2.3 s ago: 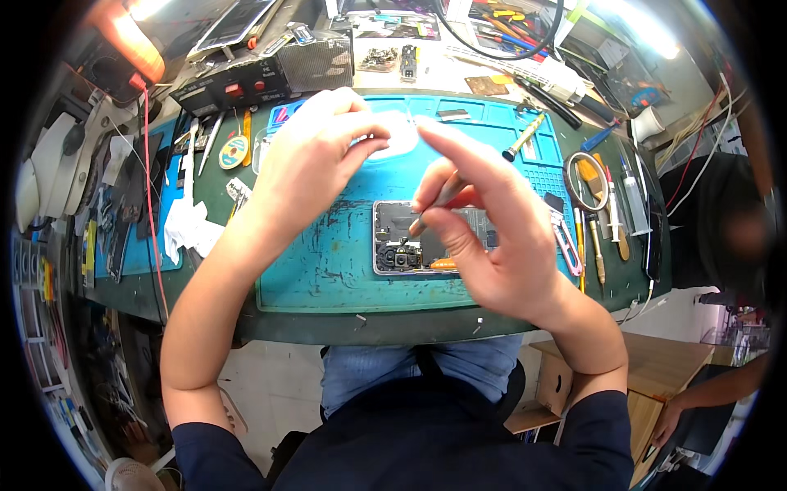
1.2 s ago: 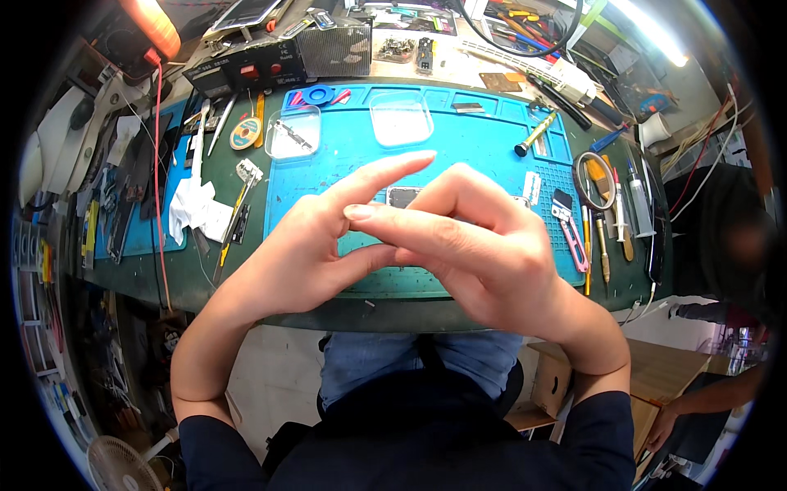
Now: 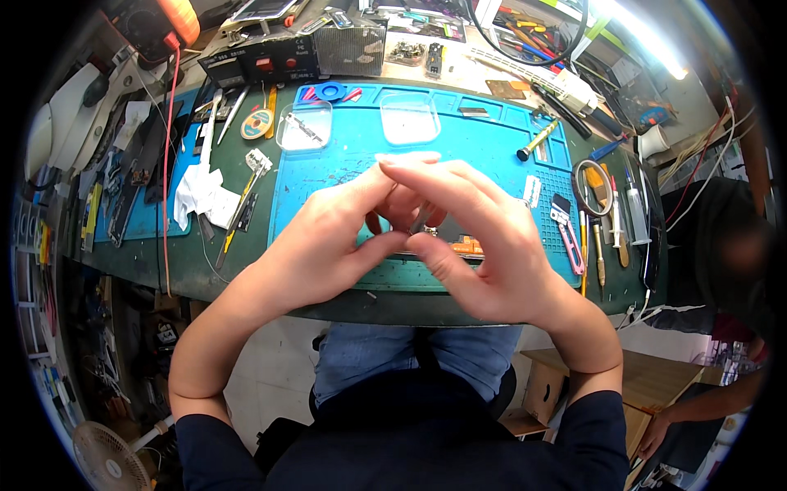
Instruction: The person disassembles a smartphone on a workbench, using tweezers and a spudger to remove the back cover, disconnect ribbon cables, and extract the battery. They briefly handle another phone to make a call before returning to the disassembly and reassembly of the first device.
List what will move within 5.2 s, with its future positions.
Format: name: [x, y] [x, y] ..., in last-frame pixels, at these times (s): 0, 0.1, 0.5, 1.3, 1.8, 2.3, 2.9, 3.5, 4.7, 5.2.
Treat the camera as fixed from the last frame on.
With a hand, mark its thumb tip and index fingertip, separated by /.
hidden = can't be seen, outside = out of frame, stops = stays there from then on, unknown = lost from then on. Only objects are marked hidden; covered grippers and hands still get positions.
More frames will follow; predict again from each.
copper and silver precision screwdriver: [422, 217] [415, 211] [429, 215] [447, 202] [442, 214] [437, 227] [437, 225] [464, 209] hidden [431, 237]
left hand: [402, 248]/[428, 172] [410, 243]/[437, 163] [408, 258]/[416, 210] [396, 121]/[399, 109] [413, 254]/[448, 169] [418, 242]/[445, 158] [419, 251]/[445, 174] [413, 251]/[410, 233] [415, 251]/[435, 196] [416, 254]/[443, 178]
right hand: [423, 224]/[377, 162] [431, 219]/[386, 157] [420, 232]/[399, 159] [439, 217]/[413, 154] [418, 262]/[394, 205] [433, 235]/[403, 181] [435, 230]/[404, 171] [453, 215]/[444, 138] [423, 244]/[406, 199] [434, 235]/[397, 187]

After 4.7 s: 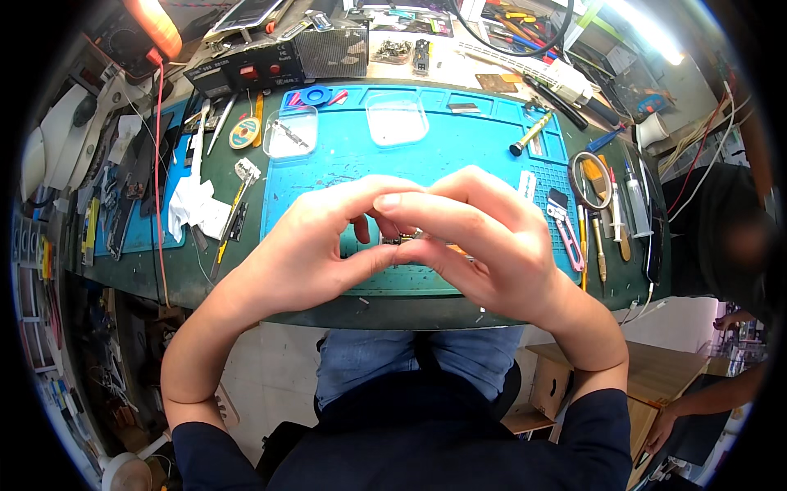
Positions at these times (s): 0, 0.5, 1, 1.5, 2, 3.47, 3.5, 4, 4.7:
copper and silver precision screwdriver: hidden [416, 242] [414, 221] [483, 180] [490, 167] [396, 187] [400, 173] [398, 163] [401, 163]
left hand: [404, 254]/[423, 198] [407, 258]/[430, 179] [416, 279]/[413, 221] [391, 259]/[395, 249] [387, 257]/[393, 252] [383, 204]/[401, 155] [382, 209]/[401, 156] [400, 207]/[393, 161] [391, 206]/[406, 153]
right hand: [411, 248]/[388, 204] [422, 239]/[376, 192] [419, 239]/[386, 176] [472, 189]/[489, 95] [479, 175]/[486, 87] [400, 186]/[361, 130] [400, 183]/[359, 127] [408, 176]/[364, 106] [411, 172]/[371, 103]

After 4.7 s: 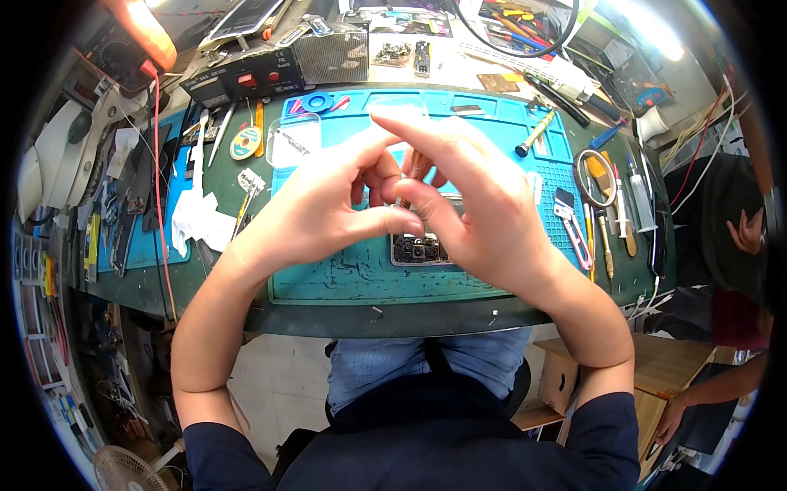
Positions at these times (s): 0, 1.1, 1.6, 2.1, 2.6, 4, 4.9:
copper and silver precision screwdriver: [411, 172] [420, 149] [414, 153] [409, 150] [406, 146] [415, 196] [411, 208]
left hand: [400, 213]/[412, 159] [382, 124]/[393, 111] [391, 191]/[397, 168] [413, 182]/[411, 126] [400, 190]/[401, 137] [395, 208]/[391, 194] [397, 117]/[402, 99]
right hand: [420, 179]/[378, 112] [420, 154]/[400, 83] [412, 161]/[380, 105] [413, 153]/[379, 88] [411, 159]/[376, 88] [423, 202]/[380, 134] [408, 235]/[371, 171]

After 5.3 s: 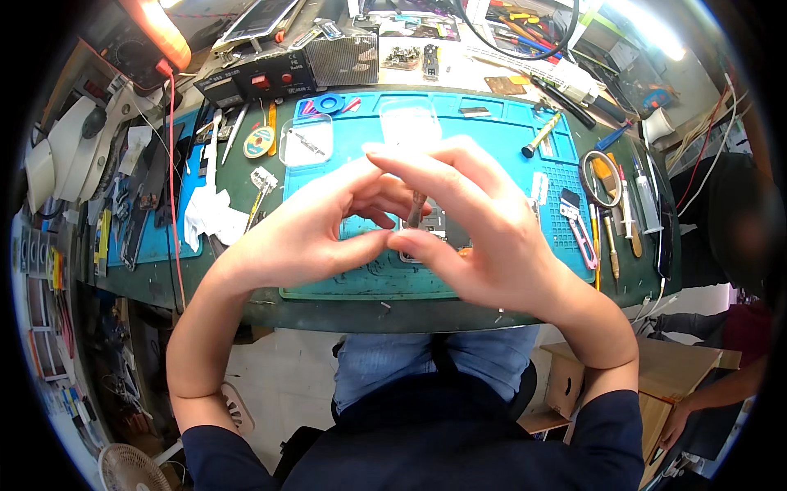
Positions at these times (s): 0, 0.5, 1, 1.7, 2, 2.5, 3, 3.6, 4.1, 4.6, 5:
copper and silver precision screwdriver: [416, 209] [416, 209] [421, 203] [428, 211] hidden hidden hidden [438, 210] [437, 202] [439, 198] [440, 195]
left hand: [387, 237]/[412, 187] [412, 244]/[412, 193] [416, 252]/[409, 209] [395, 253]/[403, 240] [387, 251]/[398, 230] [418, 264]/[426, 207] [413, 257]/[433, 171] [414, 261]/[409, 219] [411, 231]/[413, 216] [420, 230]/[421, 197] [430, 232]/[430, 194]
right hand: [423, 214]/[378, 151] [419, 221]/[375, 152] [429, 212]/[380, 148] [433, 222]/[385, 155] [409, 247]/[362, 215] [421, 245]/[377, 191] [419, 230]/[371, 178] [437, 217]/[395, 147] [435, 210]/[394, 158] [431, 211]/[389, 158] [440, 210]/[397, 145]

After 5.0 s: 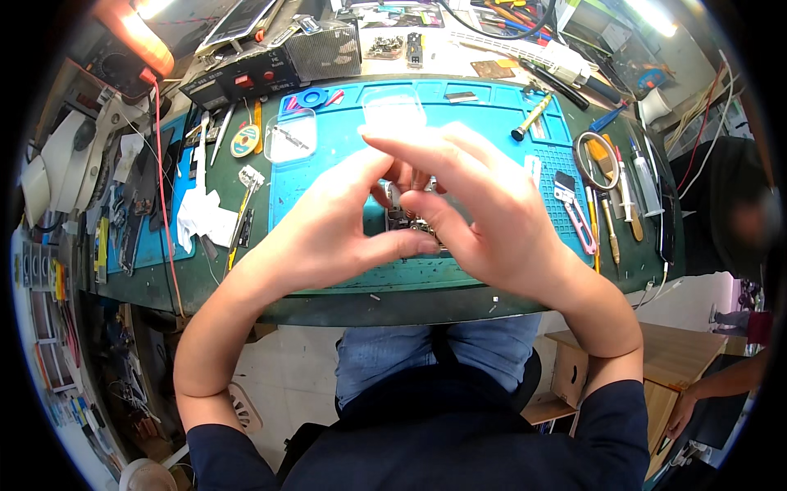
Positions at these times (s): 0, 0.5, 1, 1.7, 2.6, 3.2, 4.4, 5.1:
copper and silver precision screwdriver: [417, 182] [413, 195] [437, 163] [584, 93] [614, 204] stops
left hand: [416, 221]/[414, 182] [416, 228]/[405, 188] [401, 216]/[392, 200] [381, 131]/[389, 113] [383, 261]/[415, 171] [374, 260]/[405, 173] [369, 259]/[400, 172] [383, 268]/[412, 177]
right hand: [424, 198]/[371, 133] [411, 202]/[364, 132] [440, 165]/[420, 79] [582, 111]/[585, 70] [590, 235]/[596, 219] [612, 167]/[611, 162] [602, 229]/[614, 204] [584, 187]/[591, 166]

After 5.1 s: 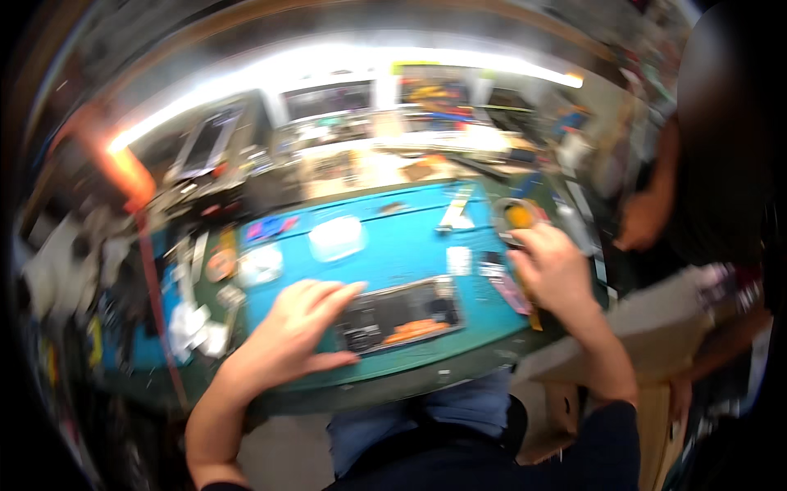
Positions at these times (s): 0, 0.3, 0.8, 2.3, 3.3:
metal tweezers: hidden hidden hidden [423, 306] [406, 322]
thin dark pry tool: [227, 333] [227, 333] [227, 333] hidden [386, 298]
left hand: [348, 362]/[357, 289] [363, 356]/[363, 300] [229, 363]/[213, 336] [238, 343]/[214, 309] [383, 308]/[388, 305]
right hand: [512, 256]/[516, 236] [525, 239]/[526, 226] [569, 247]/[566, 251] [439, 310]/[437, 304] [418, 320]/[417, 314]

